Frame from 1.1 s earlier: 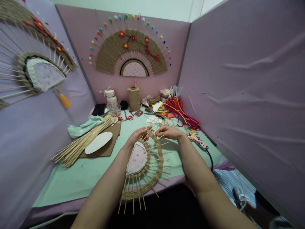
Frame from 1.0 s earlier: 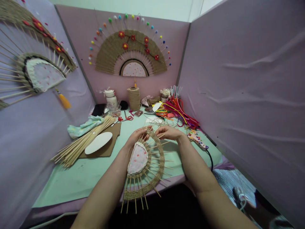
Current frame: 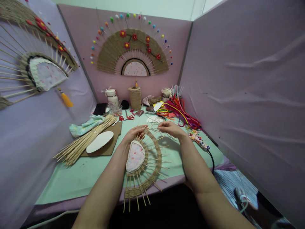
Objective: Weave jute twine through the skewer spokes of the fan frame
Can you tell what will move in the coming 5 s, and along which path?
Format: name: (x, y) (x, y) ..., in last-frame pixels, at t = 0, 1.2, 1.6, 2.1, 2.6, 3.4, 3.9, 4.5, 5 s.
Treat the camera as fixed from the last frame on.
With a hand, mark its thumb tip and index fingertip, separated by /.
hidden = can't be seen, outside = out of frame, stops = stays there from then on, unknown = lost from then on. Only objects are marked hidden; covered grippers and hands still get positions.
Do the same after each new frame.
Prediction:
semicircular skewer fan frame: (144, 163) (144, 157) (148, 157) (150, 156) (148, 154) (146, 151) (145, 150) (145, 145) (146, 144)
left hand: (145, 129)/(147, 126) (138, 123)/(139, 119) (139, 124)/(142, 120) (141, 127)/(146, 122) (136, 124)/(140, 120) (132, 122)/(137, 121) (131, 122)/(135, 120) (126, 120)/(130, 116) (127, 121)/(131, 115)
right hand: (158, 129)/(158, 129) (159, 126)/(154, 132) (156, 127)/(156, 131) (157, 125)/(156, 131) (156, 128)/(155, 129) (165, 120)/(164, 120) (165, 120)/(163, 126) (163, 119)/(155, 129) (157, 124)/(156, 126)

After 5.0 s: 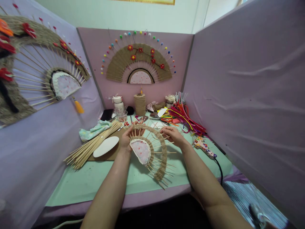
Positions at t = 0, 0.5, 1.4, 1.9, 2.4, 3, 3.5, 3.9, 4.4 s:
semicircular skewer fan frame: (151, 150) (150, 149) (156, 158) (157, 156) (158, 154) (159, 154) (159, 153) (159, 151) (156, 149)
loose jute twine strand: (161, 131) (160, 130) (159, 132) (158, 133) (158, 136) (164, 137) (164, 134) (165, 137) (164, 137)
left hand: (133, 126)/(136, 121) (132, 126)/(135, 120) (148, 133)/(149, 126) (148, 131)/(150, 123) (148, 132)/(151, 132) (154, 135)/(155, 135) (154, 135)/(155, 135) (153, 134)/(155, 133) (151, 133)/(153, 132)
right hand: (162, 130)/(161, 132) (164, 131)/(159, 131) (160, 135)/(156, 135) (158, 135)/(155, 135) (163, 132)/(154, 137) (164, 137)/(164, 137) (162, 129)/(164, 133) (171, 136)/(167, 141) (164, 140)/(166, 146)

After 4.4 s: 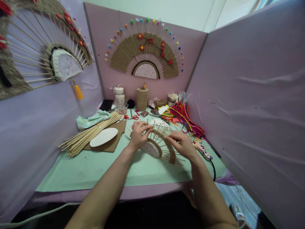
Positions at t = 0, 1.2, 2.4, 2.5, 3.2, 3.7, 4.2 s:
semicircular skewer fan frame: (155, 144) (153, 141) (152, 140) stops
left hand: (152, 129)/(154, 127) (154, 131)/(154, 121) (158, 133)/(159, 132) (158, 133)/(159, 132) (158, 134)/(158, 128) (158, 137)/(160, 128) (156, 136)/(152, 117)
right hand: (166, 137)/(166, 143) (171, 134)/(170, 137) (170, 131)/(171, 136) (172, 132)/(173, 137) (169, 140)/(169, 145) (168, 141)/(167, 145) (166, 141)/(166, 146)

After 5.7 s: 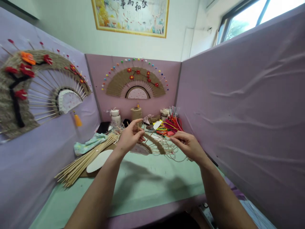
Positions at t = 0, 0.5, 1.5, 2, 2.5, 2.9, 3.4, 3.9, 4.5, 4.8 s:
semicircular skewer fan frame: (145, 142) (150, 142) (149, 129) (143, 132) (138, 133) (135, 134) (134, 135) stops
loose jute twine strand: (173, 146) (172, 150) (164, 149) (176, 150) (174, 149) (172, 148) stops
left hand: (145, 131)/(143, 120) (146, 130)/(141, 124) (158, 146)/(156, 147) (152, 140)/(155, 143) (151, 141)/(154, 138) (144, 141)/(146, 134) (141, 143)/(144, 134) (140, 143)/(143, 134) (141, 143)/(143, 135) (139, 143)/(141, 136)
right hand: (171, 139)/(171, 143) (170, 144)/(167, 144) (169, 131)/(168, 135) (163, 137)/(162, 142) unknown

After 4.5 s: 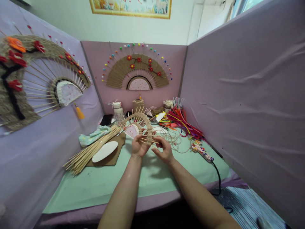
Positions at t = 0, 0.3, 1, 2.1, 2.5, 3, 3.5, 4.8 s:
semicircular skewer fan frame: (135, 126) (134, 125) (129, 124) (127, 126) (126, 125) (133, 126) (132, 127) (136, 126)
loose jute twine strand: (174, 139) (173, 139) (168, 141) stops
right hand: (151, 148)/(153, 139) (153, 147)/(153, 140) (163, 136)/(161, 139) (158, 139)/(158, 141) (159, 139)/(159, 142) (154, 142)/(153, 144) (159, 137)/(160, 139) (160, 137)/(160, 139)

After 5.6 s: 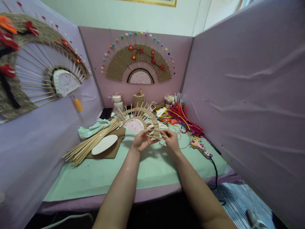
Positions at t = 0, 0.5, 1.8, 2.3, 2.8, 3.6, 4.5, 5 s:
semicircular skewer fan frame: (138, 121) (138, 121) (144, 123) (145, 123) (147, 124) (148, 125) (150, 130) (147, 132)
left hand: (149, 131)/(151, 123) (149, 132)/(152, 124) (151, 134)/(156, 130) (152, 137)/(157, 133) (151, 137)/(155, 133) (150, 138)/(155, 134) (146, 140)/(153, 138) (144, 142)/(150, 141)
right hand: (161, 131)/(160, 134) (164, 130)/(164, 132) (165, 130)/(163, 133) (166, 130)/(165, 132) (167, 130)/(167, 133) (173, 127)/(175, 127) (168, 129)/(170, 129) (169, 129)/(171, 128)

